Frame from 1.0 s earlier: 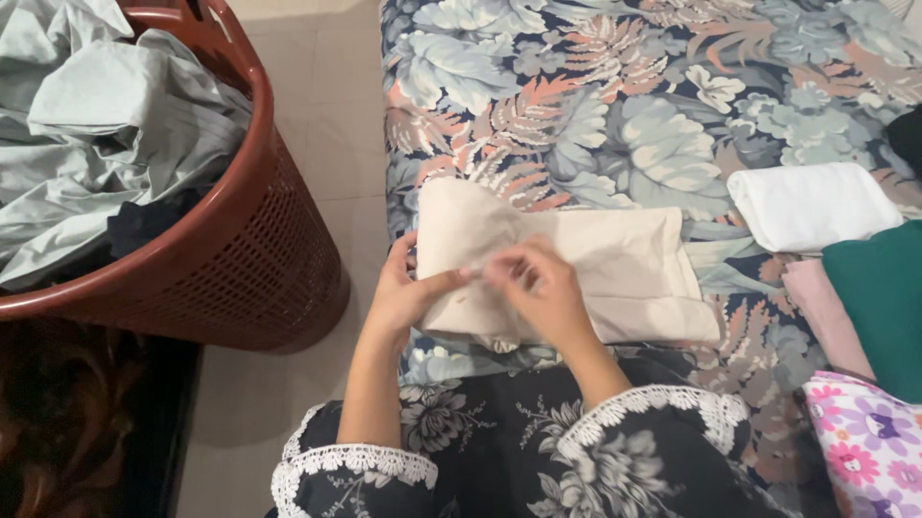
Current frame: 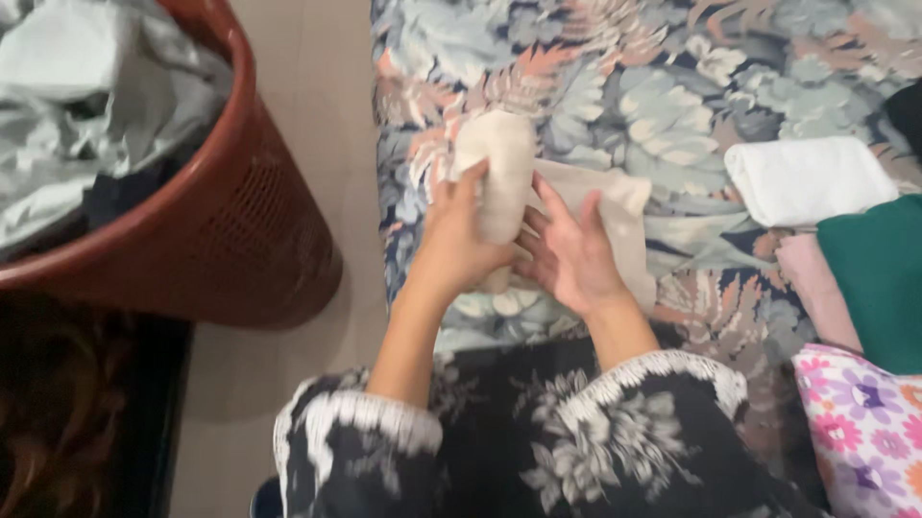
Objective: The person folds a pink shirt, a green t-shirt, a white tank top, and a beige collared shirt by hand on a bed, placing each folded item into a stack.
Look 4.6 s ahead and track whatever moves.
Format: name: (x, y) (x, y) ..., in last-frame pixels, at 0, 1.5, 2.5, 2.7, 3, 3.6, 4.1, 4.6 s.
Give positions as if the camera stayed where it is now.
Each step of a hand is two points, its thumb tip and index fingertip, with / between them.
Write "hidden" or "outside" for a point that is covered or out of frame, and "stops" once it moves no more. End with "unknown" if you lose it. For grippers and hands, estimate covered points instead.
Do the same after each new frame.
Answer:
beige shirt: (511, 201) (540, 230) (493, 217) (519, 216) (515, 225) (514, 215) (519, 234) (575, 213)
left hand: (506, 251)/(477, 162) (477, 216)/(500, 221) (417, 185)/(455, 192) (486, 212)/(466, 215) (510, 236)/(487, 220) (562, 223)/(551, 188) (412, 205)/(405, 199) (585, 254)/(570, 225)
right hand: (611, 193)/(532, 170) (588, 215)/(574, 206) (496, 209)/(520, 180) (560, 206)/(533, 206) (572, 209)/(591, 213) (506, 301)/(547, 219) (573, 251)/(570, 232) (637, 247)/(618, 238)

